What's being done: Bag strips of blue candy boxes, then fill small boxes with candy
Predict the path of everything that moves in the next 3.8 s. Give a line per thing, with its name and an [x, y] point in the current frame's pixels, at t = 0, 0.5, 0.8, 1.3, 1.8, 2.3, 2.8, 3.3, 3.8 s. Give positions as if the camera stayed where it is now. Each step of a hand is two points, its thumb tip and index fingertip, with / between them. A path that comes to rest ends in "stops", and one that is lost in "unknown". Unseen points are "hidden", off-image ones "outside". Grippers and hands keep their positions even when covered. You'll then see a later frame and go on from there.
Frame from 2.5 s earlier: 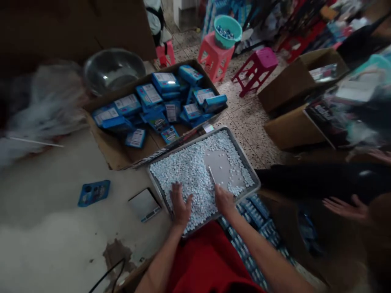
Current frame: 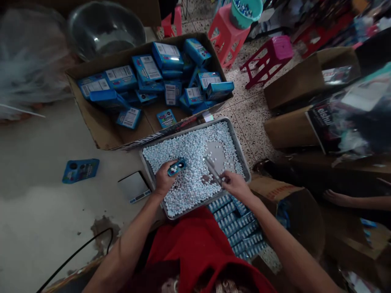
narrow metal scoop: [213, 170] [203, 171] [207, 175] [202, 177] [205, 181] [204, 155] [191, 175] [186, 179] [220, 165]
small blue candy box: [177, 167] [198, 156] [185, 153] [183, 165] [182, 168] [171, 164] [169, 164] [170, 169] [114, 172]
left hand: [180, 169]/[178, 161] [199, 160]/[194, 151] [186, 157]/[184, 148] [180, 168]/[186, 161] [179, 172]/[183, 164] [177, 169]/[172, 160] [167, 169]/[170, 161] [166, 173]/[171, 165] [120, 173]/[109, 168]
right hand: [224, 182]/[221, 179] [201, 180]/[199, 177] [211, 190]/[208, 186] [217, 189]/[213, 187] [221, 194]/[217, 191] [209, 167]/[207, 166] [205, 186]/[201, 184] [203, 187]/[200, 188] [223, 179]/[223, 175]

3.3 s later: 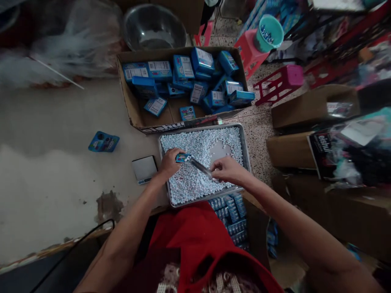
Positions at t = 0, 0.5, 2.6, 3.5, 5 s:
narrow metal scoop: [200, 167] [225, 166] [209, 159] [220, 141] [205, 169]
small blue candy box: [183, 158] [133, 149] [131, 141] stops
small blue candy box: [144, 86] [144, 86] hidden hidden [188, 160]
left hand: [178, 161]/[185, 155] [139, 151]/[129, 145] unknown
right hand: [215, 176]/[211, 177] [226, 179]/[226, 175] [216, 175]/[212, 174] [222, 151]/[222, 152] [219, 180]/[215, 178]

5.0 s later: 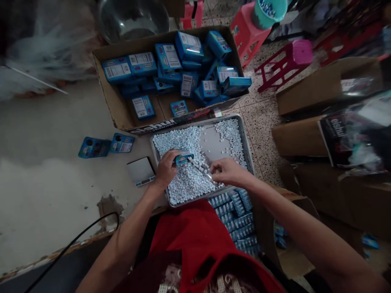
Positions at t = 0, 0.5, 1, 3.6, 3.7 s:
narrow metal scoop: [200, 168] [218, 164] hidden [208, 161] [210, 161]
small blue candy box: [183, 160] [173, 160] [167, 158] hidden hidden
left hand: [175, 166]/[183, 154] [176, 163]/[170, 155] [168, 164]/[164, 155] [159, 103]/[150, 100] [155, 105]/[149, 101]
right hand: [216, 179]/[211, 178] [226, 175]/[224, 170] unknown

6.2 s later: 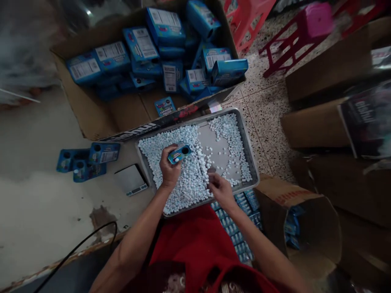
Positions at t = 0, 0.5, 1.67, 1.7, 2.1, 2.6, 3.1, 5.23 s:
narrow metal scoop: [202, 168] [200, 169] [196, 158] [196, 158] [195, 167] [190, 174] [190, 182] [188, 160]
small blue candy box: [180, 154] [182, 156] [174, 156] [171, 157] [174, 156] [175, 160] [174, 165] hidden
left hand: [183, 157]/[178, 149] [173, 162]/[180, 152] [181, 157]/[172, 150] [179, 157]/[170, 151] [173, 160]/[170, 152] [167, 167]/[169, 158] [167, 171]/[172, 163] [173, 113]/[164, 101]

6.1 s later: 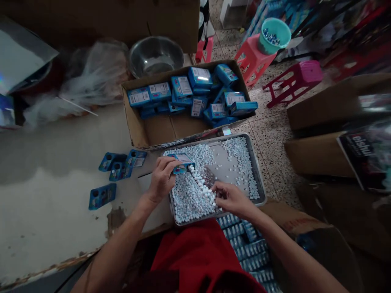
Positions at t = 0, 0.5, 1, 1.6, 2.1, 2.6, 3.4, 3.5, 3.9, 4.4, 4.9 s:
narrow metal scoop: [203, 184] [200, 177] [217, 156] [213, 179] [211, 176] [209, 176] [213, 180] [215, 179] [214, 179] [208, 180] [225, 183]
small blue candy box: [181, 164] [187, 168] [181, 162] [194, 158] [193, 163] [189, 163] [203, 160] [199, 160] [197, 166] [191, 170] [185, 174]
left hand: [172, 171]/[181, 164] [179, 172]/[186, 162] [185, 166]/[180, 158] [198, 163]/[191, 157] [190, 168]/[192, 159] [189, 168]/[189, 160] [206, 164]/[199, 157] [201, 164]/[195, 156] [195, 171]/[195, 162] [188, 175]/[190, 167] [185, 180]/[183, 172]
right hand: [218, 203]/[213, 198] [207, 188]/[206, 183] [223, 170]/[223, 169] [215, 193]/[213, 189] [225, 189]/[218, 185] [225, 187]/[218, 186] [215, 193]/[213, 189] [220, 197]/[217, 193] [231, 192]/[223, 190] [228, 192]/[222, 192] [234, 195]/[231, 191]

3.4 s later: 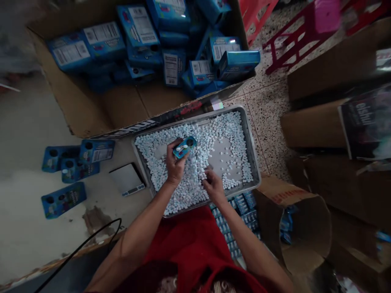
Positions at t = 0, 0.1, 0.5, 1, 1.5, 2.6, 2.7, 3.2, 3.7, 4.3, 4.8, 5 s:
narrow metal scoop: [201, 167] [202, 167] [200, 170] [190, 173] [214, 170] [202, 134] [192, 148] [198, 158] [204, 168] [203, 169] [207, 182] [198, 187]
small blue candy box: [185, 147] [178, 147] [176, 156] [170, 161] [162, 167] [77, 193] stops
small blue candy box: [138, 27] [138, 27] [138, 27] [138, 27] [138, 27] [138, 27] [138, 27] [138, 27] [138, 27] [139, 26] [161, 149] [165, 160]
left hand: [189, 151]/[181, 142] [183, 152]/[175, 142] [176, 161]/[175, 150] [168, 166]/[169, 156] [165, 172]/[161, 163] [112, 197]/[94, 201] [149, 177]/[145, 171] [177, 158]/[174, 148] [193, 166]/[184, 154] [150, 62]/[133, 6] [148, 156]/[159, 137] [160, 167]/[171, 155]
right hand: [204, 182]/[201, 177] [209, 187]/[206, 182] [220, 184]/[211, 182] [216, 187]/[208, 187] [225, 183]/[221, 178] [214, 151]/[211, 145] [208, 158]/[202, 153] unknown

